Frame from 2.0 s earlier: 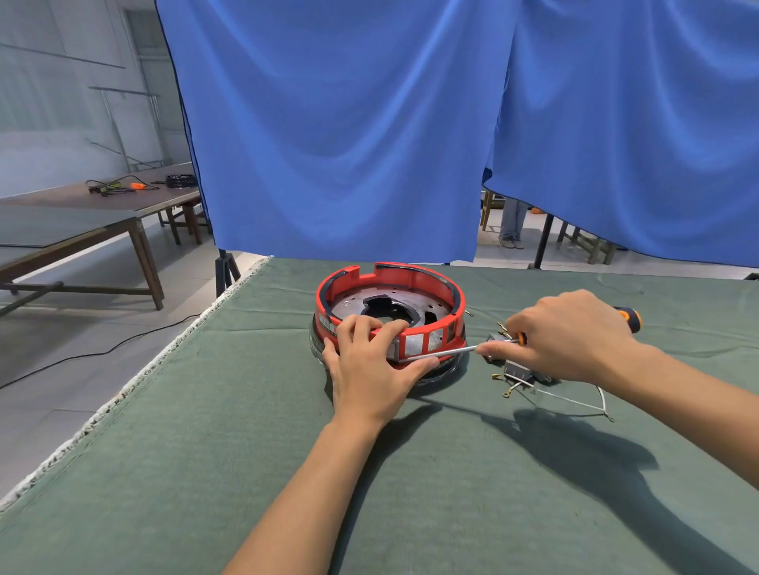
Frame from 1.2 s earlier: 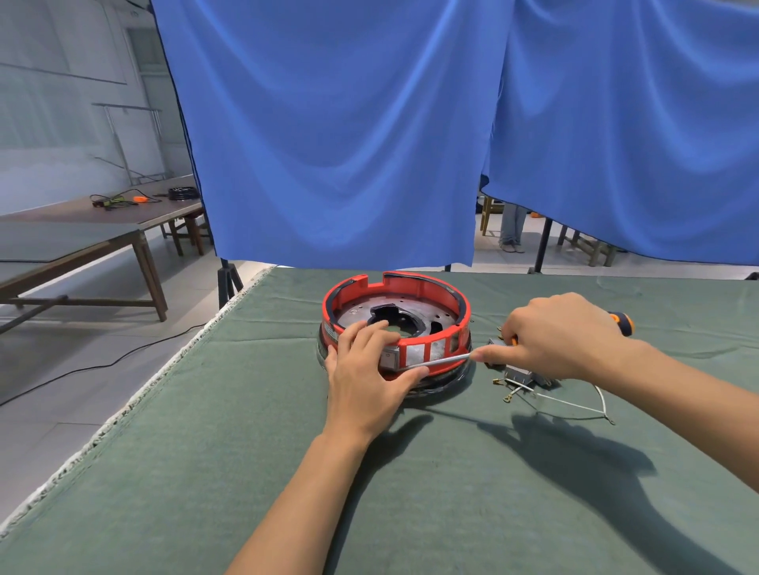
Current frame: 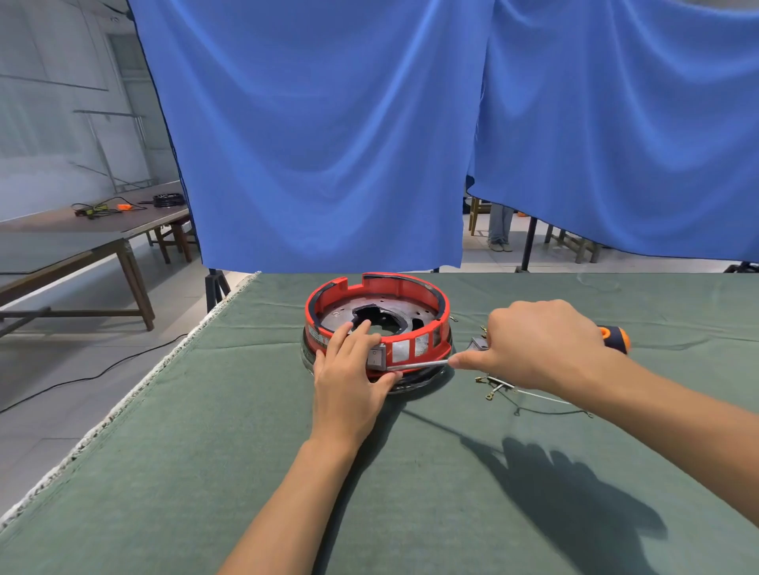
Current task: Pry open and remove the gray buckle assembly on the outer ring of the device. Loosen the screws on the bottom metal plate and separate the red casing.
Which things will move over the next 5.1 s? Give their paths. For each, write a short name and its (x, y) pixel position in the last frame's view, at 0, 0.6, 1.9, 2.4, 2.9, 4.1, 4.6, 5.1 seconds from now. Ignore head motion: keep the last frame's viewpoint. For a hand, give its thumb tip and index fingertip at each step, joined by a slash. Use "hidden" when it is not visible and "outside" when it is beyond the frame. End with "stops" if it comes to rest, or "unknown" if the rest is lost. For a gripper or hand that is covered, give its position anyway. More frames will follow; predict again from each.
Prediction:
round red casing with metal plate: (378, 332) (377, 330) (378, 333) (378, 333) (374, 334) (386, 319) (377, 316) (387, 320)
black and orange screwdriver: (508, 354) (513, 378) (469, 340) (499, 348) (514, 364) (475, 342) (433, 337) (453, 317)
gray buckle block: (375, 357) (378, 359) (429, 370) (481, 366) (493, 378) hidden hidden hidden
left hand: (396, 375)/(379, 342) (391, 374)/(379, 336) (443, 383)/(433, 351) (426, 381)/(417, 348) (406, 370)/(377, 347) (273, 303)/(322, 300) (320, 309)/(332, 310) (327, 332)/(336, 340)
right hand: (444, 355)/(514, 353) (473, 375)/(529, 385) (438, 355)/(447, 357) (471, 363)/(489, 372) (490, 366)/(523, 388) (459, 353)/(466, 364) (429, 360)/(431, 352) (449, 315)/(432, 323)

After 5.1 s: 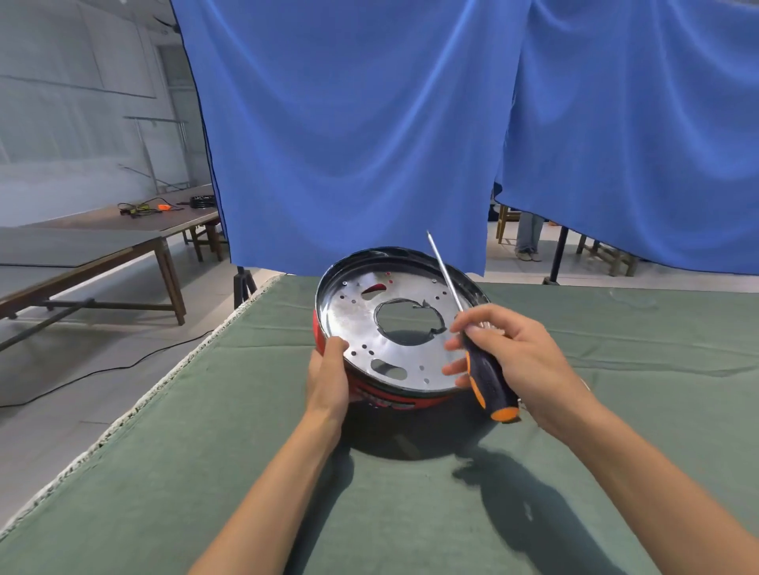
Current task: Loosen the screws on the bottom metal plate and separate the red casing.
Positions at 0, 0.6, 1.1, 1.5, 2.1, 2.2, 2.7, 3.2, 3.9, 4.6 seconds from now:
round red casing with metal plate: (403, 328) (415, 349) (420, 353) (423, 362) (429, 377) (431, 379) (417, 388) stops
black and orange screwdriver: (470, 330) (426, 295) (466, 253) (424, 267) (393, 265) (375, 260) (316, 262) (321, 272) (297, 276) (307, 271)
small metal screw: hidden hidden (317, 399) (317, 399) (317, 399) (317, 399) (317, 399) (317, 399) (278, 411) (283, 407)
left hand: (344, 338)/(352, 346) (337, 344)/(353, 357) (336, 339)/(358, 355) (335, 342)/(357, 361) (340, 347)/(348, 370) (339, 349)/(347, 369) (319, 347)/(332, 369) (321, 346)/(328, 328) (330, 354)/(337, 330) (331, 353)/(343, 330)
right hand: (467, 327)/(448, 335) (412, 309)/(419, 281) (449, 222)/(448, 243) (416, 233)/(408, 264) (386, 233)/(401, 265) (367, 228)/(387, 258) (294, 226)/(322, 243) (298, 237)/(332, 240) (237, 193)/(265, 211) (253, 151)/(267, 180)

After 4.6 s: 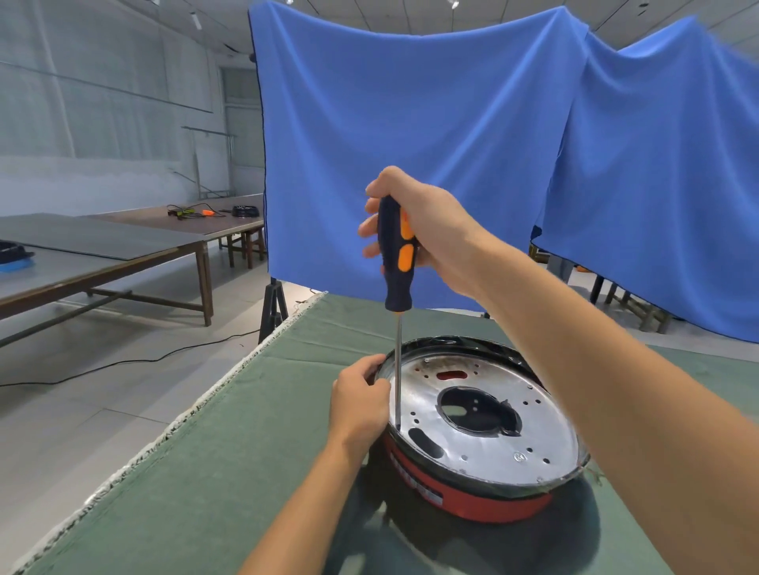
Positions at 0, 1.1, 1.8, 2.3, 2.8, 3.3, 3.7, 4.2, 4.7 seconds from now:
black and orange screwdriver: (398, 302) (410, 298) (404, 297) (407, 295) (402, 297) (409, 298) (414, 296) (422, 291) (429, 297)
small metal screw: (397, 432) (409, 419) (404, 408) (403, 406) (405, 407) stops
left hand: (386, 378)/(399, 358) (391, 368)/(400, 350) (388, 367)/(395, 350) (387, 368)/(395, 349) (386, 369)/(392, 350) (387, 369)/(391, 350) (382, 375)/(398, 357) (379, 375)/(404, 372) (380, 375)/(405, 372)
right hand: (369, 191)/(376, 217) (387, 236)/(403, 240) (365, 246)/(388, 241) (393, 215)/(407, 226) (388, 228)/(381, 221) (358, 230)/(397, 231) (371, 216)/(403, 226) (410, 210)/(402, 217) (408, 216)/(434, 225)

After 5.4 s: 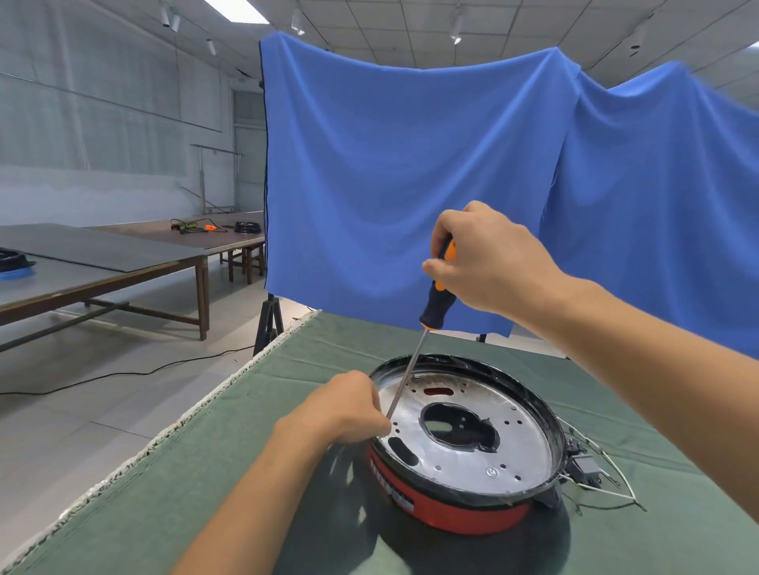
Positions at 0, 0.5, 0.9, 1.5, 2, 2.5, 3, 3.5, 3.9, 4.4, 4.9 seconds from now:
round red casing with metal plate: (463, 440) (463, 440) (463, 440) (463, 440) (463, 440) (463, 440) (458, 439) (423, 399) (371, 401) stops
black and orange screwdriver: (432, 318) (429, 318) (443, 307) (452, 356) (505, 372) (552, 385) (580, 404) (579, 421) (515, 421) (499, 424) (501, 381)
small metal screw: (387, 423) (364, 391) (349, 369) (329, 340) (476, 387) (526, 415) hidden hidden hidden hidden (497, 451)
left hand: (374, 425)/(370, 430) (377, 417)/(377, 407) (387, 410)/(378, 404) (351, 348)/(361, 351) (467, 388)/(470, 392) (512, 411)/(521, 419) (554, 488)/(516, 451) (500, 429)/(466, 427) (445, 437)/(425, 430) (446, 429)/(427, 425) (442, 391)/(427, 388)
right hand: (428, 253)/(434, 253) (427, 250)/(433, 237) (442, 238)/(458, 229) (490, 373)/(501, 335) (502, 412)/(516, 421) (525, 406)/(532, 432) (553, 433)/(565, 451) (545, 434)/(550, 446) (499, 445)/(505, 452) (494, 447)/(503, 450) (493, 399)/(501, 408)

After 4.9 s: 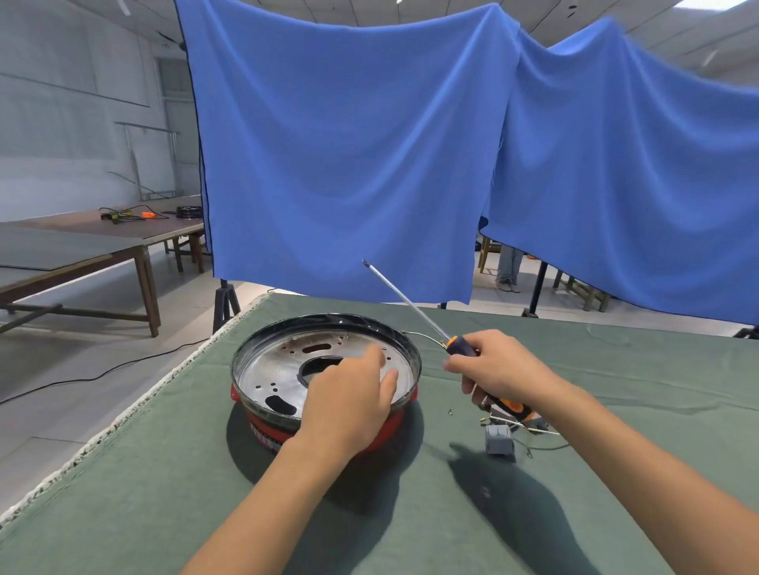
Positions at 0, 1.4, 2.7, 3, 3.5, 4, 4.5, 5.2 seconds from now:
round red casing with metal plate: (326, 382) (343, 376) (349, 350) (335, 338) (326, 332) (328, 331) (328, 332) (355, 336)
black and orange screwdriver: (452, 343) (384, 328) (406, 342) (447, 344) (467, 344) (460, 350) (457, 354) (399, 293)
left hand: (394, 359)/(380, 358) (249, 383)/(255, 393) (284, 346)/(270, 355) (272, 346)/(254, 345) (269, 345)/(248, 325) (270, 347)/(247, 323) (266, 349)/(242, 325) (290, 360)/(267, 327)
right hand: (446, 361)/(453, 369) (405, 346)/(412, 364) (454, 311)/(465, 316) (499, 287)/(501, 302) (526, 286)/(526, 305) (508, 296)/(511, 311) (509, 296)/(513, 313) (389, 241)/(414, 252)

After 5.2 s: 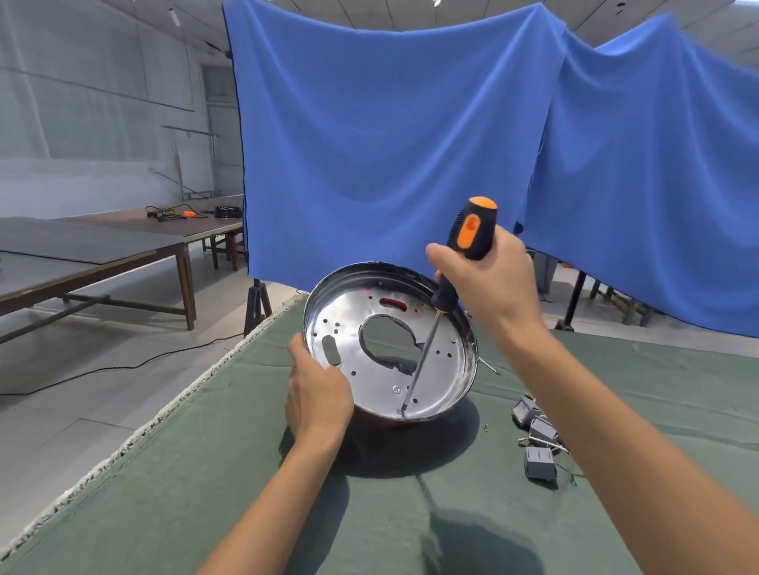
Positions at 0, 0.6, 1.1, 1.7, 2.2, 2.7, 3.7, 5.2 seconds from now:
round red casing with metal plate: (390, 344) (403, 343) (401, 343) (404, 346) (408, 363) (409, 380) stops
black and orange screwdriver: (442, 305) (467, 305) (463, 311) (431, 322) (409, 331) (436, 295) (421, 293) (432, 294)
left hand: (326, 366)/(304, 331) (325, 376)/(308, 324) (323, 374)/(306, 325) (317, 377)/(302, 334) (328, 374)/(332, 378) (354, 360)/(352, 334) (416, 370)/(422, 394) (420, 396)/(412, 410)
right hand: (434, 250)/(459, 262) (463, 272)/(467, 293) (459, 282)/(466, 302) (415, 300)/(418, 325) (385, 310)/(396, 330) (413, 247)/(428, 277) (403, 237)/(422, 240) (406, 244)/(445, 244)

